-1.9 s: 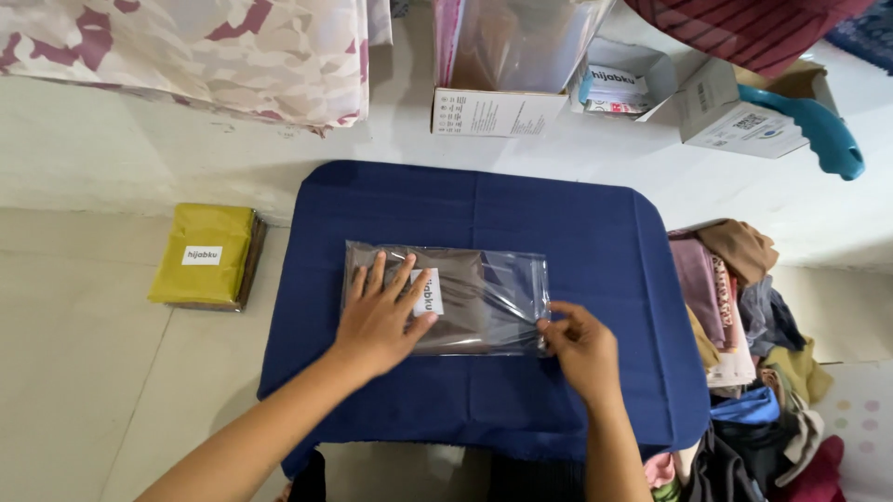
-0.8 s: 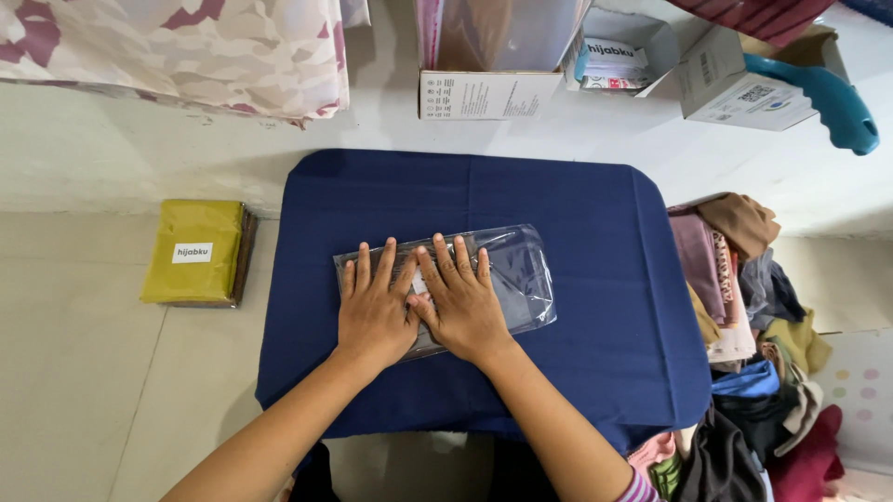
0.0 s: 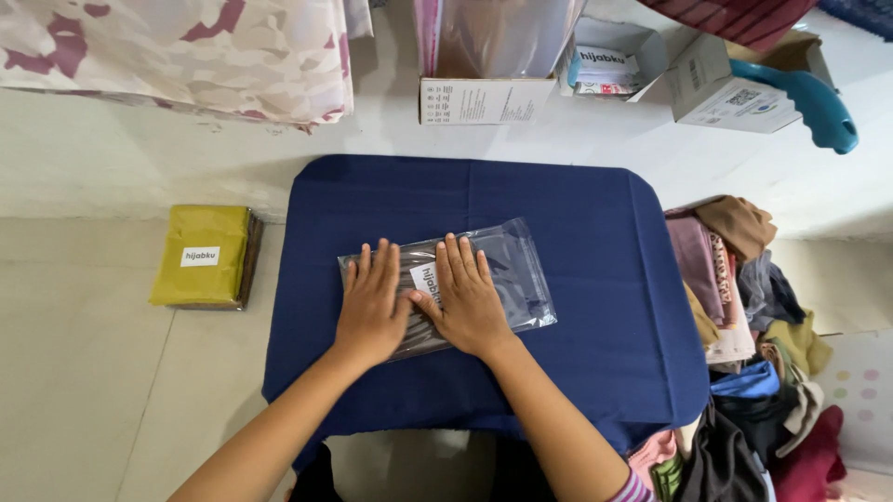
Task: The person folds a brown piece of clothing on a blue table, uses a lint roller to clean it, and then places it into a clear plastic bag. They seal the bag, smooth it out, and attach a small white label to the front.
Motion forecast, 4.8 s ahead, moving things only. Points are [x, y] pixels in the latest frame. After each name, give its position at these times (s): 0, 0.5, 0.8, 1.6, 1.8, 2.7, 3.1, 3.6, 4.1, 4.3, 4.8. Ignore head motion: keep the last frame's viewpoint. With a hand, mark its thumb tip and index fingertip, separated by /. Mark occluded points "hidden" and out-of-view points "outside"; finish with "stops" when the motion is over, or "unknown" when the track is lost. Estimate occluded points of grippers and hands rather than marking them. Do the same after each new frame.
brown garment in clear plastic bag: [435, 293] [434, 293] [430, 292] [435, 293] [435, 295] [440, 294] [432, 290] [472, 229] [488, 289] [490, 299] [486, 299]
left hand: [405, 296]/[396, 245] [421, 351]/[386, 265] [424, 356]/[386, 267] [424, 355]/[386, 266] [425, 354]/[389, 266] [461, 250]/[448, 238] [462, 248]/[451, 245] [478, 189]/[477, 182] [442, 323]/[446, 316] [442, 342]/[452, 336] [446, 386]/[455, 369]
right hand: [409, 298]/[440, 247] [406, 304]/[421, 250] [391, 299]/[404, 245] [398, 306]/[434, 244] [400, 303]/[440, 243] [479, 254]/[501, 219] [527, 268]/[538, 239] [516, 234]/[534, 200] [533, 341]/[517, 335] [534, 358]/[516, 350] [537, 388]/[511, 364]

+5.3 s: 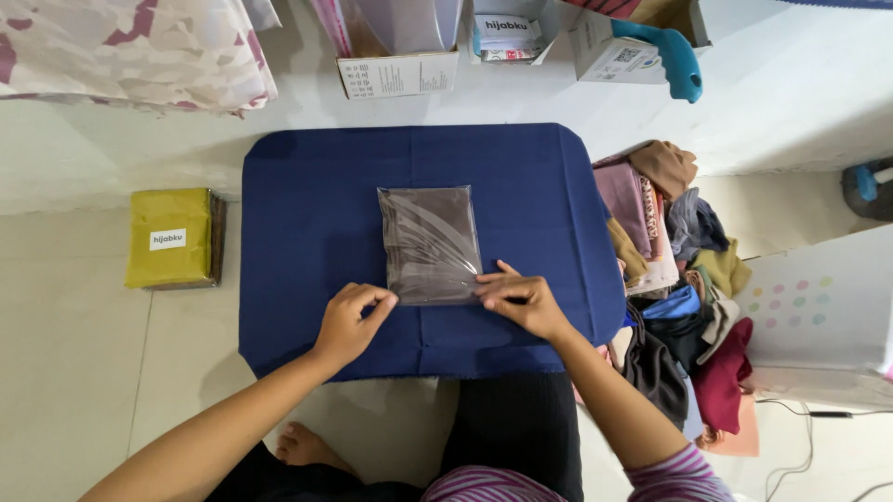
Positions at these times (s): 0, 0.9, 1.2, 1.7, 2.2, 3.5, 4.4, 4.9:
brown garment in clear plastic bag: [430, 248] [430, 250] [429, 249] [429, 249] [430, 242] [432, 242] [459, 252] [445, 241]
left hand: [394, 299]/[394, 302] [394, 283]/[388, 290] [394, 284]/[388, 289] [392, 283]/[390, 293] [422, 244]/[419, 218] [395, 236]/[369, 236] [431, 269]/[409, 241] [432, 269]/[403, 240]
right hand: [482, 304]/[482, 304] [478, 268]/[486, 278] [473, 256]/[486, 234] [405, 260]/[410, 208] [407, 259]/[412, 209] [492, 254]/[490, 238] [438, 284]/[426, 250] [428, 264]/[418, 223]

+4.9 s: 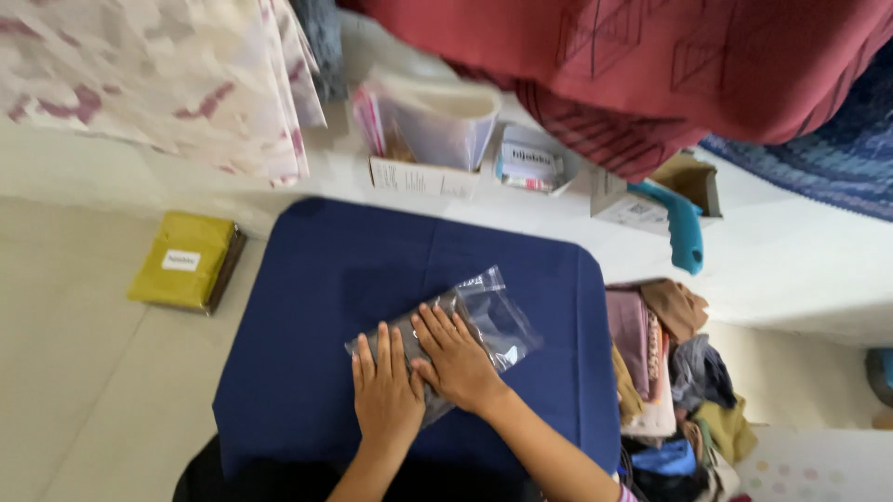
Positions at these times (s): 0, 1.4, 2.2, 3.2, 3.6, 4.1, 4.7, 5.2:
brown garment in clear plastic bag: [435, 343] [446, 351] [440, 349] [430, 366] [438, 369] [452, 362] [447, 360] [439, 368]
left hand: [415, 367]/[394, 330] [472, 345]/[461, 307] [495, 355]/[465, 311] [437, 304]/[452, 301] [468, 300]/[460, 298] [473, 259]/[476, 293] [466, 297]/[475, 283] [464, 297]/[465, 293]
right hand: [411, 363]/[414, 318] [464, 334]/[460, 297] [518, 343]/[526, 344] [467, 384]/[479, 385] [482, 393]/[499, 363] [515, 366]/[531, 346] [518, 372]/[539, 348] [515, 373]/[507, 366]

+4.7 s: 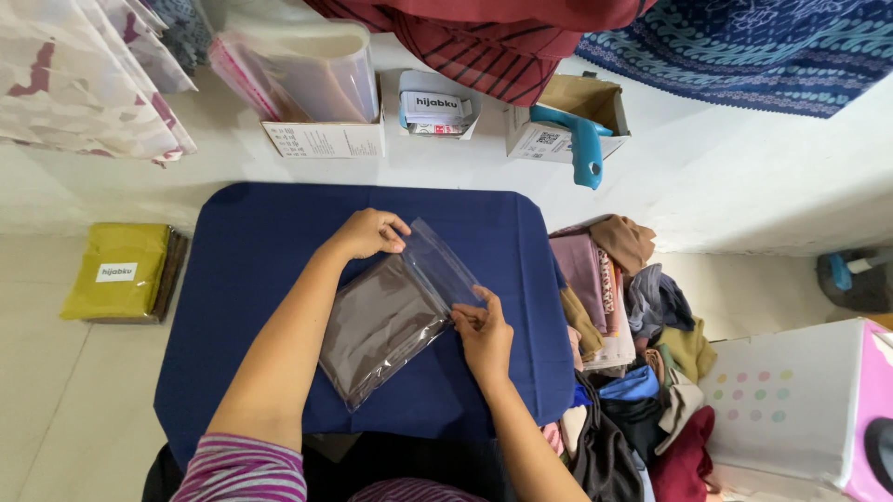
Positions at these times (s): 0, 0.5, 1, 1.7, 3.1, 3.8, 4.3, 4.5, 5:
left hand: [400, 252]/[407, 237] [397, 253]/[398, 248] [385, 248]/[385, 252] [400, 298]/[398, 261] [401, 343]/[376, 274] [403, 332]/[375, 270] [391, 334]/[377, 272] stops
right hand: [458, 315]/[476, 289] [450, 315]/[440, 310] [451, 289]/[431, 270] [384, 323]/[383, 278] [361, 351]/[362, 313] [368, 408]/[353, 382] [360, 358]/[361, 303] [358, 363]/[362, 302] [365, 351]/[367, 298]

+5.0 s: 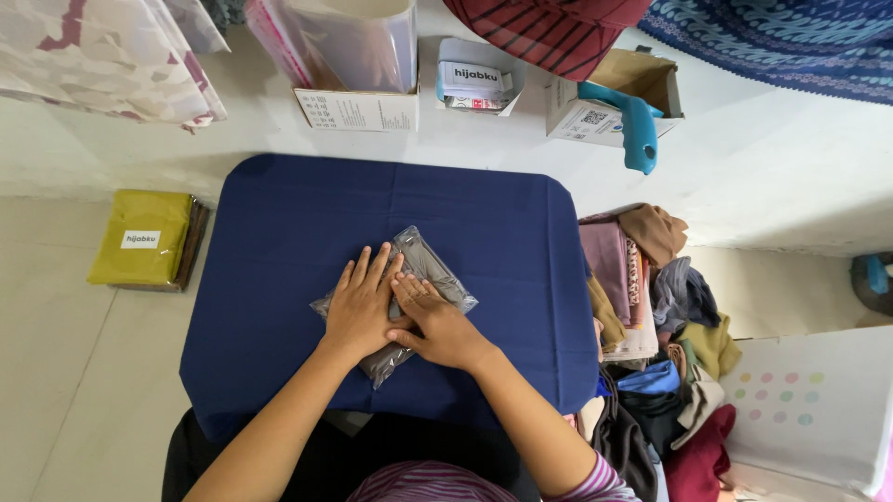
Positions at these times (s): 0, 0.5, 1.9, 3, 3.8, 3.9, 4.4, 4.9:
left hand: [410, 320]/[401, 256] [417, 323]/[401, 259] [419, 321]/[378, 273] [423, 323]/[393, 275] [414, 326]/[395, 277] [411, 322]/[398, 277] [400, 316]/[383, 272] [332, 292]/[352, 264]
right hand: [387, 336]/[390, 282] [392, 298]/[396, 254] [443, 234]/[435, 210] [393, 299]/[390, 258] [389, 314]/[388, 265] [382, 331]/[377, 285] [381, 345]/[371, 294] [354, 370]/[339, 325]

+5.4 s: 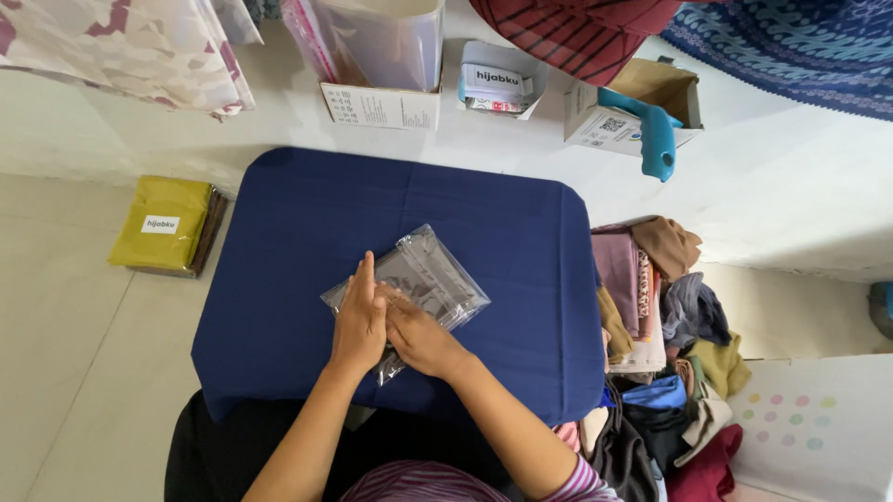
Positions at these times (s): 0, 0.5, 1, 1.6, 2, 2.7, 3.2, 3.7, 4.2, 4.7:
left hand: [382, 298]/[372, 254] [418, 306]/[390, 263] [410, 300]/[392, 266] [405, 300]/[393, 264] [403, 303]/[390, 265] [404, 264]/[396, 261] [429, 236]/[432, 230] [431, 230]/[432, 231] [426, 227]/[429, 227] [422, 233]/[424, 232]
right hand: [381, 322]/[367, 308] [405, 317]/[407, 272] [409, 303]/[399, 263] [408, 306]/[416, 252] [408, 304]/[416, 252] [413, 299]/[418, 251] [411, 300]/[418, 253] [412, 300]/[419, 250] [410, 307]/[422, 254] [459, 334]/[469, 294]

